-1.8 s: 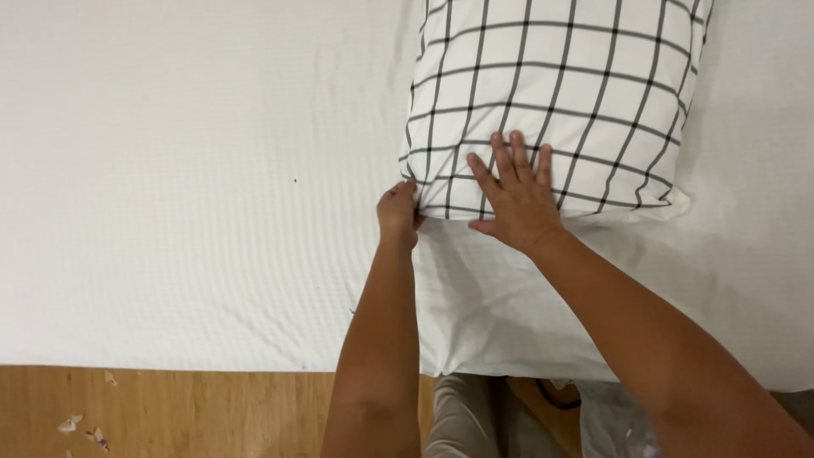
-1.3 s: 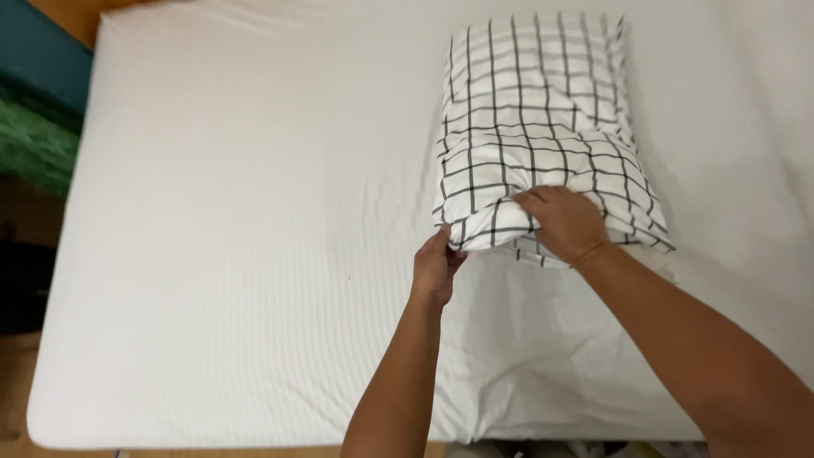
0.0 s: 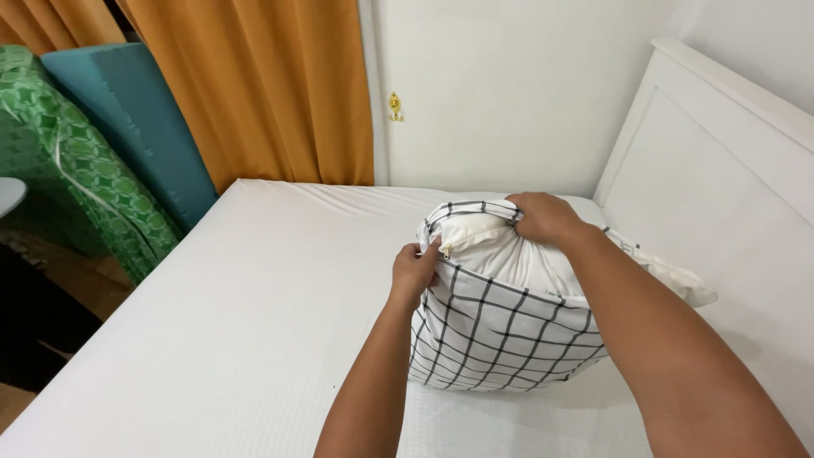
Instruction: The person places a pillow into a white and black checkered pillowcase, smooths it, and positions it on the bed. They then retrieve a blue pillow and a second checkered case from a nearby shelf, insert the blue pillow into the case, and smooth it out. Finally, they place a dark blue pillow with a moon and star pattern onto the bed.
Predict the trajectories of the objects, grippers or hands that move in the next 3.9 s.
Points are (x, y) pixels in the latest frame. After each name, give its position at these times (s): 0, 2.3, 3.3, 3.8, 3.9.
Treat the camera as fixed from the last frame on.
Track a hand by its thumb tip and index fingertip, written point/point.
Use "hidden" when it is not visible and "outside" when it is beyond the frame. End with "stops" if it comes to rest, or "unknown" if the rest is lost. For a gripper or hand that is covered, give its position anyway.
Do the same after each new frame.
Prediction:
pillow in white and black checkered pillowcase: (515, 303) (548, 304) (517, 321) (514, 310) (508, 308)
left hand: (436, 237)/(429, 250) (528, 243)/(521, 226) (635, 341)/(616, 323) (620, 315)/(610, 315) (621, 299)/(618, 291)
right hand: (522, 226)/(504, 209) (687, 269)/(692, 268) (659, 269)/(666, 279) unknown

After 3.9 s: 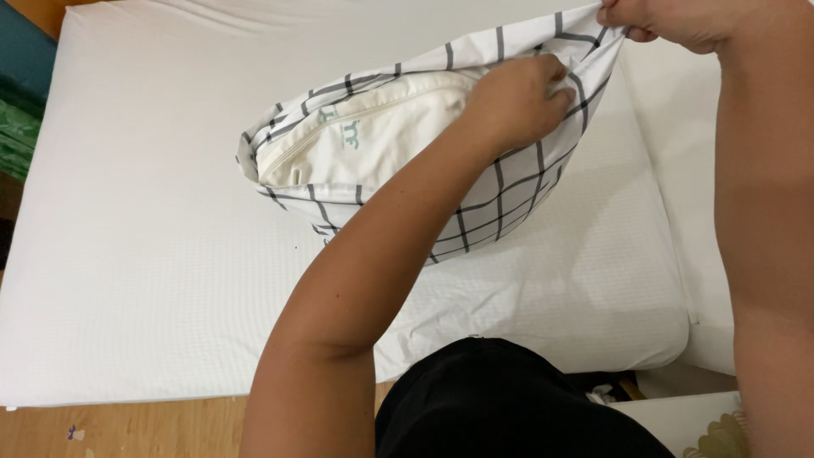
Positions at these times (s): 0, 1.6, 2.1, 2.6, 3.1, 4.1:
pillow in white and black checkered pillowcase: (426, 137) (467, 126) (471, 131) (466, 134) (469, 127) (446, 113)
left hand: (567, 89)/(561, 79) outside outside (433, 128)/(421, 115) (420, 89)/(409, 92) (351, 79)/(305, 42)

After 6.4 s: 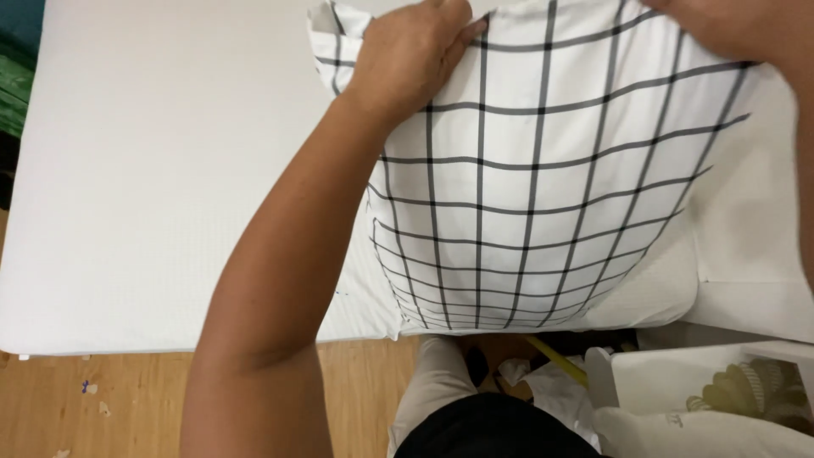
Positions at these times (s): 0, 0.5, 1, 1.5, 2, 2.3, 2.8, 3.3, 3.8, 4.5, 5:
pillow in white and black checkered pillowcase: (534, 165) (498, 158) (486, 141) (471, 126) (463, 138) (466, 142) (444, 136) (462, 142) (431, 134) (430, 109) (418, 109)
left hand: (477, 23)/(460, 33) (465, 89)/(456, 66) (473, 110)/(456, 89) (461, 87)/(455, 61) (454, 100)/(442, 82) (450, 96)/(442, 78) (425, 89)/(412, 75) (428, 88)/(420, 74) (444, 120)/(432, 104) (436, 138)/(428, 120) (370, 120)/(339, 145)

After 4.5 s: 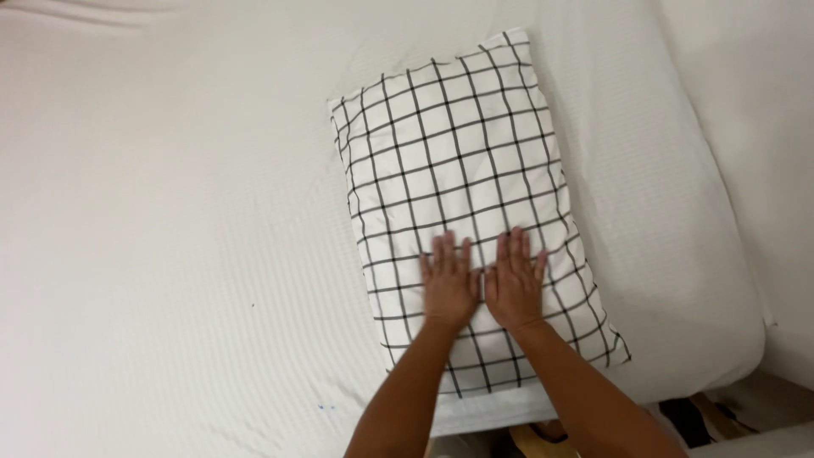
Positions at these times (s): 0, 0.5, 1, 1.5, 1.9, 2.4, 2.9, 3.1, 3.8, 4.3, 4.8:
pillow in white and black checkered pillowcase: (468, 216) (450, 211) (479, 215) (465, 259) (484, 274) (494, 277) (472, 271) (474, 268) (521, 342) (517, 325) (479, 267)
left hand: (478, 266)/(465, 234) (386, 228)/(345, 247) (449, 322)/(457, 335) (465, 252)/(462, 225) (482, 278)/(457, 246) (468, 233)/(443, 204) (413, 281)/(384, 247) (383, 271)/(357, 245) (412, 336)/(394, 308) (404, 290)/(387, 266) (394, 309)/(371, 285)
right hand: (498, 263)/(515, 231) (529, 236)/(562, 245) (586, 144)/(606, 143) (494, 197)/(508, 166) (492, 266)/(508, 229) (477, 216)/(490, 184) (534, 262)/(559, 220) (531, 249)/(559, 219) (415, 329)/(417, 296) (410, 284)/(413, 251) (444, 293)/(451, 259)

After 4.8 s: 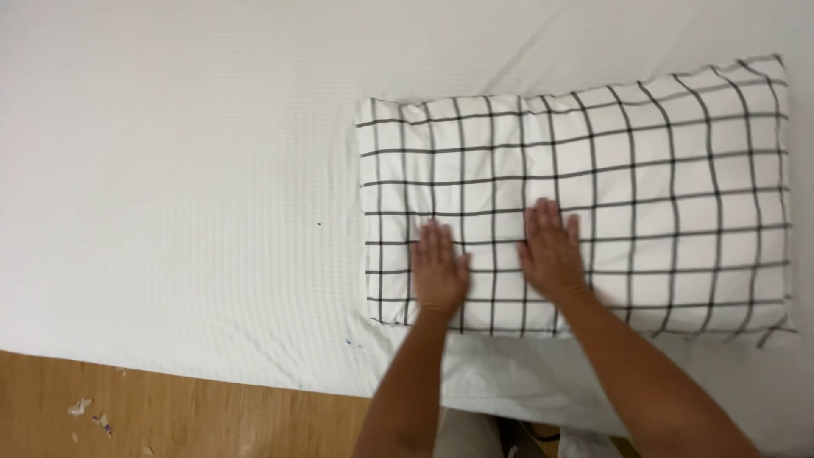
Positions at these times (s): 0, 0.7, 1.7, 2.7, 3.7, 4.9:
pillow in white and black checkered pillowcase: (572, 214) (560, 212) (533, 233) (556, 177) (548, 211) (504, 222)
left hand: (467, 248)/(443, 220) (556, 193)/(552, 155) (526, 175)/(503, 136) (438, 177)/(390, 163) (519, 201)/(498, 165) (436, 237)/(410, 214)
right hand: (525, 238)/(538, 203) (558, 164)/(575, 127) (543, 152)/(552, 116) (632, 163)/(701, 119) (554, 192)/(583, 160) (571, 243)/(599, 210)

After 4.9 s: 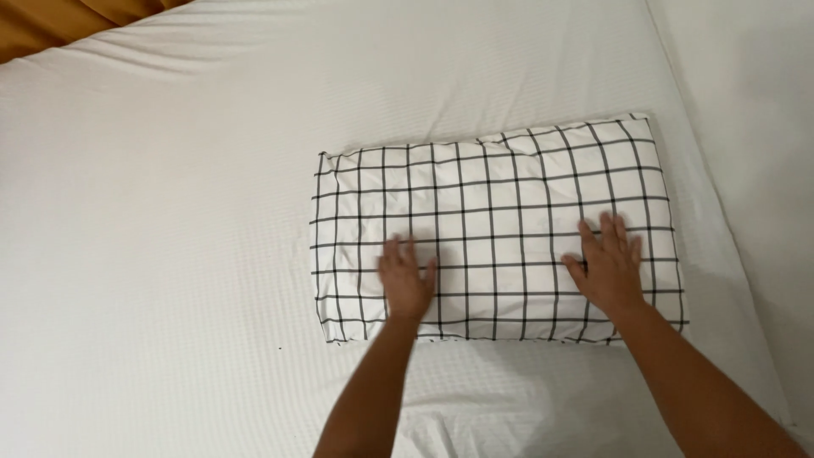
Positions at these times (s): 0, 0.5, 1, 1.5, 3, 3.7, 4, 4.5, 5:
pillow in white and black checkered pillowcase: (499, 238) (501, 257) (510, 250) (515, 180) (471, 54) (482, 110) stops
left hand: (437, 261)/(411, 242) (494, 287)/(525, 309) (502, 293)/(510, 309) (435, 189)/(435, 207) (466, 128)/(426, 101) (508, 259)/(502, 201) (555, 365)/(562, 292) outside unknown
right hand: (567, 259)/(589, 226) (501, 204)/(508, 170) (526, 195)/(549, 195) (582, 170)/(597, 182) (557, 64)/(581, 34) (518, 250)/(512, 209) (571, 353)/(571, 301) outside unknown

